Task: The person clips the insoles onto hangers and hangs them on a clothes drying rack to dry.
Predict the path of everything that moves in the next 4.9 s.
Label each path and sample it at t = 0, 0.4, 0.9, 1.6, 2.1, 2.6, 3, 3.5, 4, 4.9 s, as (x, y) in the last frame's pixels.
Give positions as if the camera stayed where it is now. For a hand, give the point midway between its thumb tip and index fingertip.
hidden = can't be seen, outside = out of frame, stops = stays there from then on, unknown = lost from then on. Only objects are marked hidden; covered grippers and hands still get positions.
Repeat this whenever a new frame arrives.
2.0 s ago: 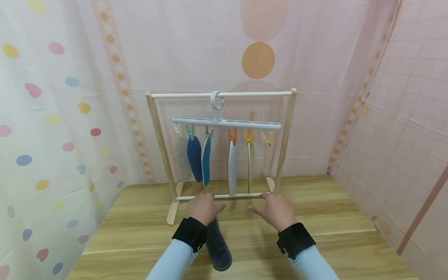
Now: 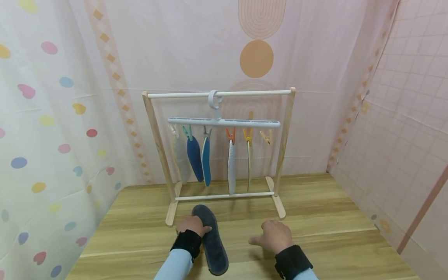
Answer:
dark gray insole: (212, 240) (208, 241) (206, 242) (207, 238) (210, 239) (207, 233) (213, 228) (216, 228) (221, 224) (229, 214)
left hand: (193, 227) (195, 228) (196, 229) (196, 225) (198, 228) (197, 220) (202, 216) (207, 220) (214, 217) (224, 205)
right hand: (245, 234) (246, 234) (246, 234) (245, 233) (250, 234) (245, 235) (246, 232) (247, 234) (250, 227) (254, 218)

